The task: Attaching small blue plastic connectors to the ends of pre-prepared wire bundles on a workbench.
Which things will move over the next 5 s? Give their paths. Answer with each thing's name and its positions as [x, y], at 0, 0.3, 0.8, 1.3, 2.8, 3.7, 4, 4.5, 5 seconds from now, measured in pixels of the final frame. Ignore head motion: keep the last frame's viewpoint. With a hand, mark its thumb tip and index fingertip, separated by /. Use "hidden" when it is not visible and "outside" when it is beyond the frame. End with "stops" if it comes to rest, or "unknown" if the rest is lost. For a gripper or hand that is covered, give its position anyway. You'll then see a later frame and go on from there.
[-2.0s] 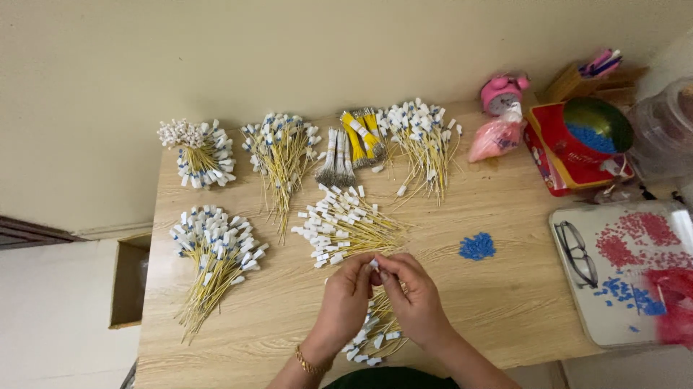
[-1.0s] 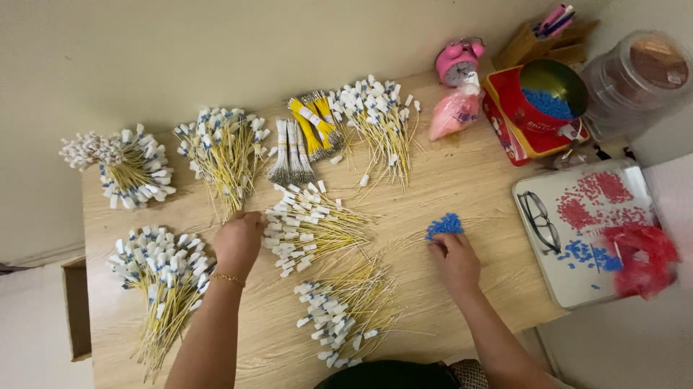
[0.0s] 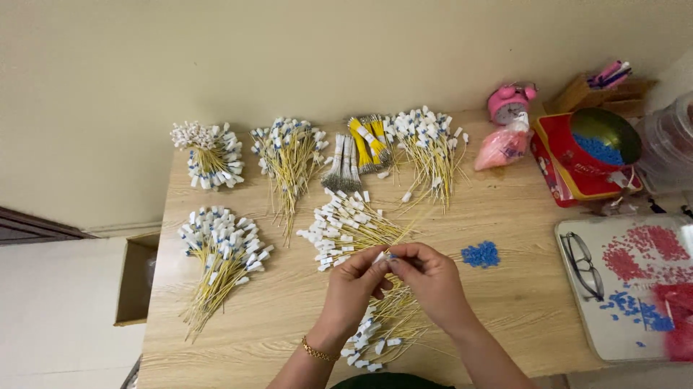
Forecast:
yellow wire with white plug: [398, 240] [405, 235] [403, 245] [381, 277] hidden hidden hidden hidden hidden
yellow wire with white plug: hidden hidden hidden hidden hidden [406, 236] [404, 238] [373, 290] hidden
small blue connector: hidden hidden hidden hidden [426, 249] [392, 260] [389, 258] hidden hidden
left hand: [385, 265]/[388, 252] [387, 278]/[394, 258] [389, 275]/[400, 261] [381, 279]/[394, 276] [317, 241]/[318, 230] [389, 277]/[394, 264] [387, 273]/[390, 262] [370, 296]/[374, 294] [348, 280]/[337, 277]
right hand: [395, 268]/[390, 253] [397, 268]/[393, 258] [396, 271]/[387, 260] [388, 290]/[378, 270] [432, 253]/[429, 243] [396, 268]/[393, 261] [394, 272]/[386, 257] [384, 300]/[376, 292] [476, 280]/[477, 274]

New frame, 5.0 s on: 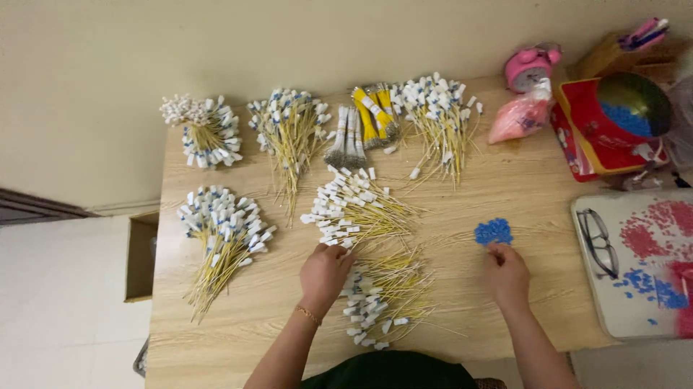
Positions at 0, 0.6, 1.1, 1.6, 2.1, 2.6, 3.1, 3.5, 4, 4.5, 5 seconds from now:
yellow wire with white plug: hidden [366, 211] [399, 218] [401, 217] [407, 215] [411, 217] [408, 214] [403, 213] [413, 217] [402, 224] [407, 225]
small blue connector: hidden hidden hidden [395, 241] [397, 242] [395, 243] [406, 236] [411, 235] [400, 245] [394, 241] [394, 244]
left hand: [355, 258]/[344, 254] [364, 218]/[362, 210] [377, 241]/[376, 228] [386, 253]/[389, 237] [393, 256]/[398, 244] [394, 257]/[398, 243] [392, 256]/[394, 245] [387, 255]/[388, 243] [398, 264]/[398, 248] [390, 257]/[394, 243] [389, 254]/[396, 242]
right hand: [487, 257]/[489, 250] [484, 247]/[490, 247] [445, 248]/[445, 239] [401, 247]/[395, 236] [402, 247]/[395, 239] [399, 251]/[395, 239] [411, 244]/[407, 230] [418, 241]/[411, 235] [404, 247]/[402, 243] [404, 248]/[392, 241] [398, 258]/[389, 241]

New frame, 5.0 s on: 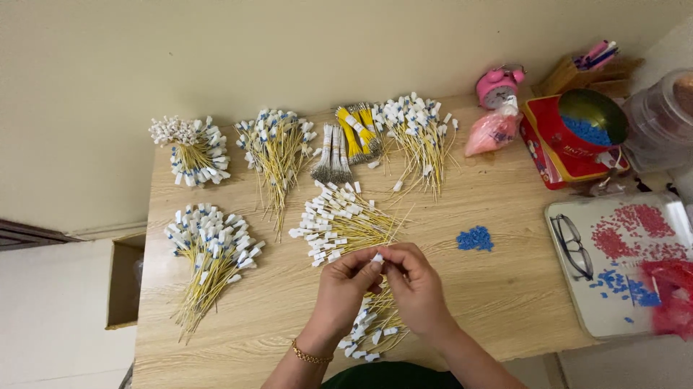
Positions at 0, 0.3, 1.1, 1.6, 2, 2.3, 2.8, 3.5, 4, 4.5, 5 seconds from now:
yellow wire with white plug: [392, 238] [374, 269] hidden hidden hidden hidden hidden hidden hidden hidden hidden
yellow wire with white plug: hidden hidden hidden hidden hidden [353, 234] [405, 231] [402, 230] [393, 235] [371, 264] hidden
small blue connector: [380, 256] [369, 269] hidden hidden hidden hidden hidden hidden hidden hidden hidden
small blue connector: hidden hidden hidden [417, 249] [398, 247] [387, 250] [388, 256] [381, 253] [381, 258] [370, 262] hidden
left hand: [377, 267]/[382, 255] [368, 276]/[370, 267] [327, 240]/[325, 231] [324, 239]/[325, 233] [328, 224]/[324, 224] [350, 245]/[351, 232] [368, 263]/[372, 247] [378, 270]/[378, 255] [381, 275]/[384, 261] [365, 271]/[370, 263] [315, 269]/[315, 260]
right hand: [385, 270]/[376, 253] [390, 281]/[381, 267] [465, 248]/[465, 246] [421, 256]/[417, 245] [400, 255]/[396, 246] [391, 258]/[386, 248] [394, 266]/[389, 253] [385, 263]/[384, 256] [384, 267]/[380, 253] [382, 276]/[372, 259] [454, 245]/[455, 239]

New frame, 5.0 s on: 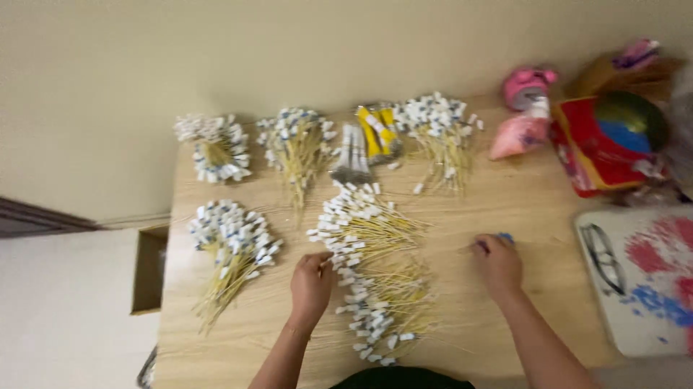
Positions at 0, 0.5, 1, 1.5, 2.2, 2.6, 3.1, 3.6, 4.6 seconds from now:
yellow wire with white plug: hidden hidden [336, 213] [412, 226] [420, 231] [413, 231] [364, 287] hidden hidden
small blue connector: hidden hidden [418, 241] [394, 252] [399, 259] hidden hidden hidden hidden
left hand: [332, 265]/[332, 256] [335, 244]/[330, 240] [334, 225]/[335, 211] [393, 267]/[393, 254] [397, 272]/[398, 260] [389, 267]/[391, 257] [366, 296]/[362, 283] [351, 256]/[347, 246] [361, 247]/[362, 234]
right hand: [474, 248]/[476, 242] [463, 244]/[466, 242] [420, 248]/[414, 236] [401, 263]/[393, 250] [403, 268]/[396, 258] [404, 278]/[389, 255] [488, 262]/[493, 260] [486, 253]/[489, 254] [404, 258]/[400, 251]

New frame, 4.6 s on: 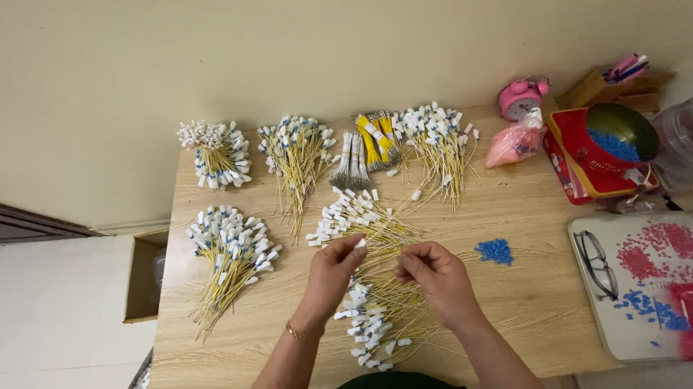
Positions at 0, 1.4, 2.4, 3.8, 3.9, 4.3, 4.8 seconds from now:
yellow wire with white plug: [374, 234] [417, 236] [422, 238] hidden hidden hidden hidden
left hand: [363, 251]/[364, 239] [391, 277]/[396, 264] [396, 276]/[399, 261] [347, 267]/[348, 260] [347, 267]/[348, 263] [356, 276]/[350, 270] [369, 261]/[376, 256]
right hand: [406, 261]/[401, 255] [412, 275]/[408, 267] [403, 277]/[397, 257] [472, 269]/[478, 271] [465, 270]/[470, 270] [446, 267]/[446, 262] [411, 274]/[405, 262]

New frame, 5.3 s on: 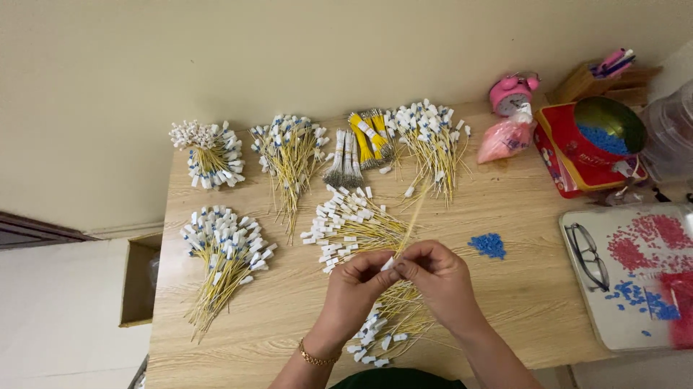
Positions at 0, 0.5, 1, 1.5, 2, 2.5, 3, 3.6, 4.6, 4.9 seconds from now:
yellow wire with white plug: [408, 230] [410, 228] [411, 231] [408, 229] [408, 231] [400, 277] hidden hidden hidden hidden
yellow wire with white plug: hidden hidden hidden hidden hidden hidden hidden hidden [360, 261] [381, 255]
small blue connector: [396, 260] [396, 258] [398, 256] [394, 258] [395, 258] [397, 275] hidden hidden hidden hidden
left hand: [398, 274]/[399, 260] [396, 275]/[399, 259] [403, 273]/[404, 260] [395, 274]/[398, 261] [399, 273]/[401, 259] [401, 287]/[407, 278] [374, 292]/[371, 285] [337, 269]/[337, 265] [340, 266]/[331, 263] [352, 251]/[356, 255]
right hand: [400, 267]/[405, 261] [402, 267]/[396, 257] [406, 262]/[399, 256] [400, 269]/[391, 257] [406, 271]/[392, 258] [408, 294]/[393, 277] [470, 247]/[471, 237] [465, 245]/[470, 244] [428, 252]/[424, 246] [416, 256]/[409, 249]

